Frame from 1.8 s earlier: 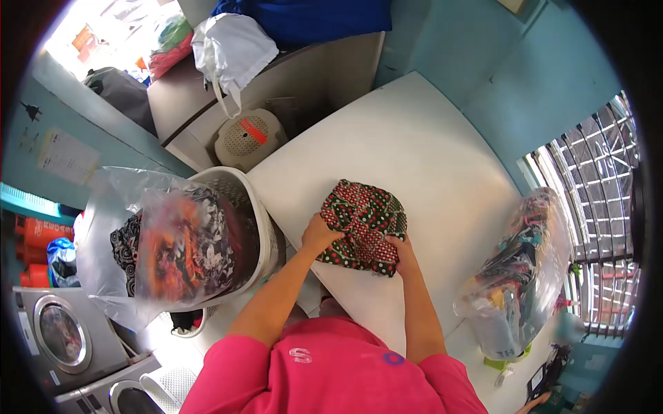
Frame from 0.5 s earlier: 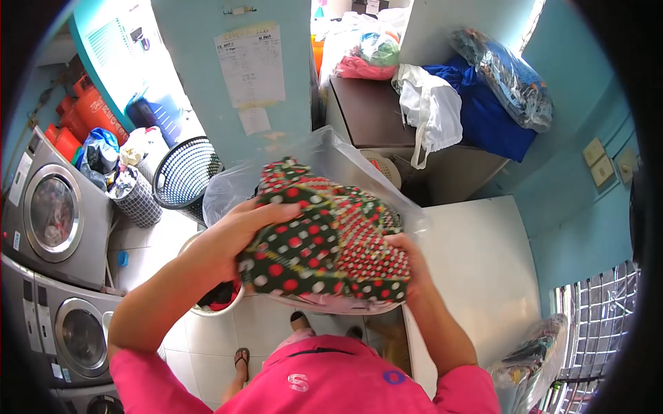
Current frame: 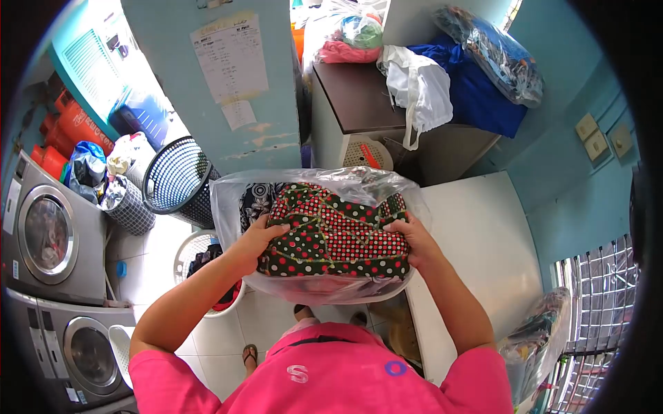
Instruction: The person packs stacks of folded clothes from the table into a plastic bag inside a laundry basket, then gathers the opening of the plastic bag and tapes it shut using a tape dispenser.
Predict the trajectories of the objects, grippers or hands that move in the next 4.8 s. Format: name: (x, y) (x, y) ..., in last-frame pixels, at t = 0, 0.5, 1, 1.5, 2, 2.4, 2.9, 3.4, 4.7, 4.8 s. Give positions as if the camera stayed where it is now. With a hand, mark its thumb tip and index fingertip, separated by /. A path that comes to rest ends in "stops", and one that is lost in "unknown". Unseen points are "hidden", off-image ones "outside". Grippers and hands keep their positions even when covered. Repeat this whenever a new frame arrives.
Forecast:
clear plastic laundry bag: (319, 233) (328, 237) (328, 212) (328, 212) (328, 212) (328, 212) (328, 212) (328, 212) (323, 224) (327, 239)
lime green tape dispenser: (501, 413) (501, 413) (501, 413) (501, 413) (508, 413) (501, 413) (480, 409) (452, 362) (441, 213) (441, 213)
left hand: (289, 226)/(284, 218) (241, 285)/(249, 280) (345, 343)/(349, 340) (460, 353)/(464, 346) (495, 375)/(493, 371) (489, 367)/(490, 361) (519, 392)/(516, 401) outside (258, 171)/(254, 160) (244, 177)/(244, 173)
right hand: (387, 226)/(386, 209) (442, 267)/(441, 264) (529, 290)/(522, 283) (487, 406)/(489, 406) (497, 409)/outside (491, 412)/outside (473, 410)/outside (440, 371)/(447, 377) (377, 158)/(380, 151) (398, 168)/(401, 167)

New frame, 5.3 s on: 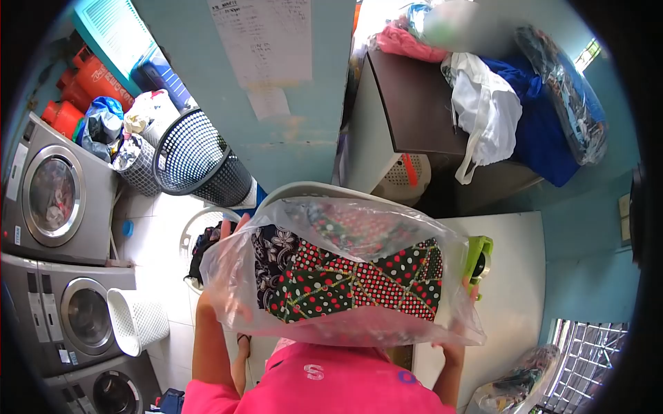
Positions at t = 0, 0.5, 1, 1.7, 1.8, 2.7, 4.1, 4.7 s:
clear plastic laundry bag: (344, 274) (353, 270) (343, 276) (344, 275) (354, 276) (369, 288) (360, 280) (381, 280)
left hand: (240, 322)/(222, 222) (259, 246)/(279, 248) (231, 231)/(255, 257) (229, 231)/(247, 246) (234, 237)/(245, 243) (343, 318)/(349, 317) (336, 270)/(338, 267) (333, 263)/(339, 259)
right hand: (429, 350)/(474, 283) (476, 265)/(457, 269) (504, 272)/(484, 285) (488, 259)/(472, 271) (491, 265)/(480, 265) (412, 330)/(414, 319) (451, 275)/(455, 278) (501, 302)/(495, 300)

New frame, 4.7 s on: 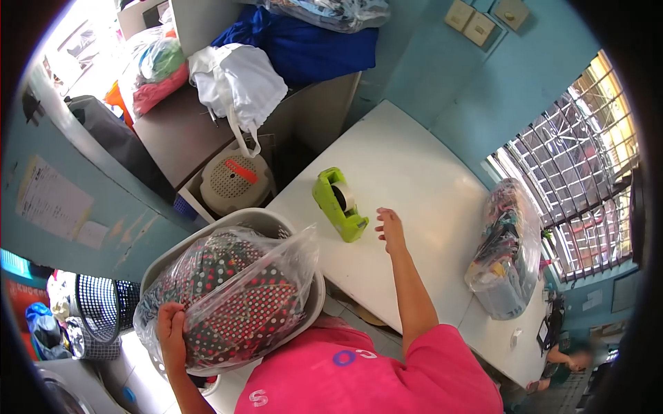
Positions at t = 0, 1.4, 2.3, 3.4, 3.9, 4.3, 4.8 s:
strip of clear tape: hidden (362, 242) hidden (183, 311) (190, 294) hidden hidden
left hand: (180, 312)/(181, 307) (176, 312)/(178, 309) (179, 312)/(182, 306) (185, 315)/(179, 304) (197, 323)/(172, 294) (178, 314)/(156, 293) (183, 322)/(167, 304)
right hand: (387, 206)/(382, 209) (366, 243)/(365, 246) (244, 247)/(247, 238) (189, 315)/(184, 297) (193, 295)/(185, 278) (176, 259)/(173, 251) (212, 279)/(204, 274)

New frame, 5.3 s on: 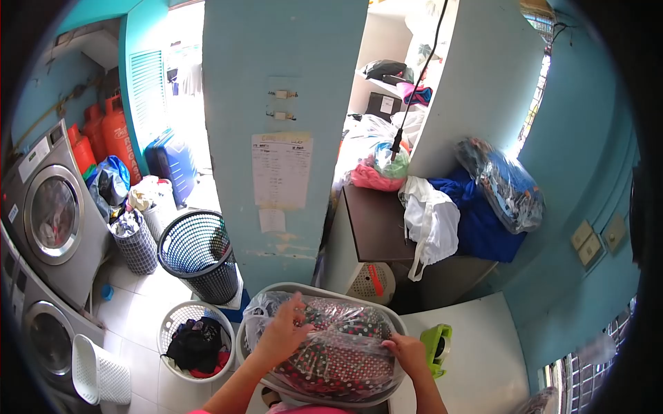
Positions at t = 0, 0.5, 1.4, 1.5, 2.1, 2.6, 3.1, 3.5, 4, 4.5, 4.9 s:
strip of clear tape: hidden hidden (441, 363) (441, 363) (439, 379) (450, 363) (462, 341) (335, 336) (325, 331) hidden hidden
left hand: (310, 326)/(301, 299) (255, 316)/(270, 299) (350, 319)/(361, 306) (359, 321)/(369, 309) (373, 323)/(380, 312) (340, 310)/(349, 299) (307, 314)/(311, 301) (294, 330)/(296, 319) (303, 342)/(309, 337) (324, 351)/(316, 316) (325, 353)/(317, 321)
right hand: (384, 344)/(395, 345) (473, 357)/(473, 356) (442, 361)/(440, 366) (443, 363)/(440, 366) (440, 388)/(441, 388) (432, 385)/(430, 387) (462, 351)/(460, 355) (339, 331)/(344, 338) (329, 327)/(344, 336) (336, 331)/(346, 337) (337, 339)/(344, 338)

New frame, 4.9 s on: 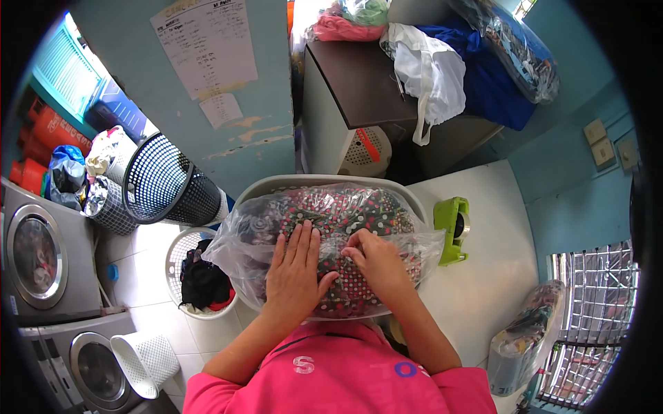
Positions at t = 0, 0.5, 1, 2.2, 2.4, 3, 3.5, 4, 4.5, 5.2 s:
left hand: (335, 274)/(315, 232) (337, 275)/(314, 231) (372, 250)/(363, 199) (431, 268)/(432, 239) (427, 253)/(421, 252) (427, 254)/(412, 259) (418, 263)/(409, 255) (418, 256)/(417, 249) (417, 251)/(412, 250) (415, 253)/(418, 246)
right hand: (346, 250)/(355, 246) (370, 256)/(380, 229) (455, 240)/(466, 228) (437, 214)/(439, 218) (443, 218)/(444, 222) (440, 258)/(458, 228) (430, 258)/(427, 246) (425, 249)/(426, 259) (430, 242)/(426, 249) (421, 251)/(420, 242)

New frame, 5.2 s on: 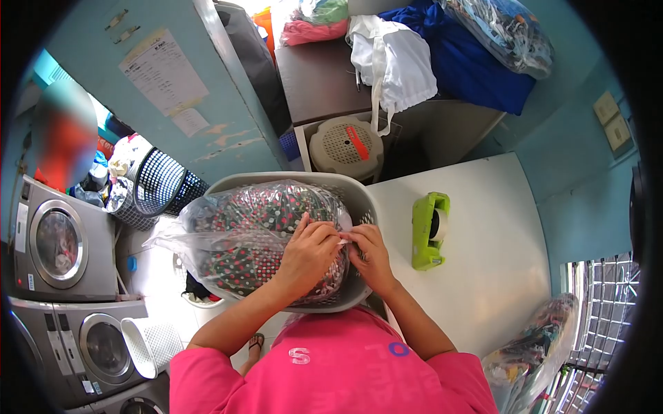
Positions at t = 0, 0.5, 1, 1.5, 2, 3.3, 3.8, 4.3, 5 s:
clear plastic laundry bag: (265, 242) (264, 245) (266, 244) (265, 245) (265, 249) (251, 244) (261, 245) stops
left hand: (337, 248)/(339, 240) (336, 244)/(339, 240) (336, 247)/(333, 242) (337, 247)/(333, 243) (338, 243)/(338, 236) (327, 256)/(333, 246) (330, 244)/(330, 240) (330, 242)/(332, 238) (326, 239)/(322, 231)
right hand: (348, 246)/(346, 236) (357, 236)/(343, 243) (355, 262)/(359, 260) (359, 238)/(357, 229) (340, 272)/(337, 289) (308, 247)/(304, 238) (340, 231)/(342, 215) (352, 226)/(364, 221) (332, 250)/(338, 245)

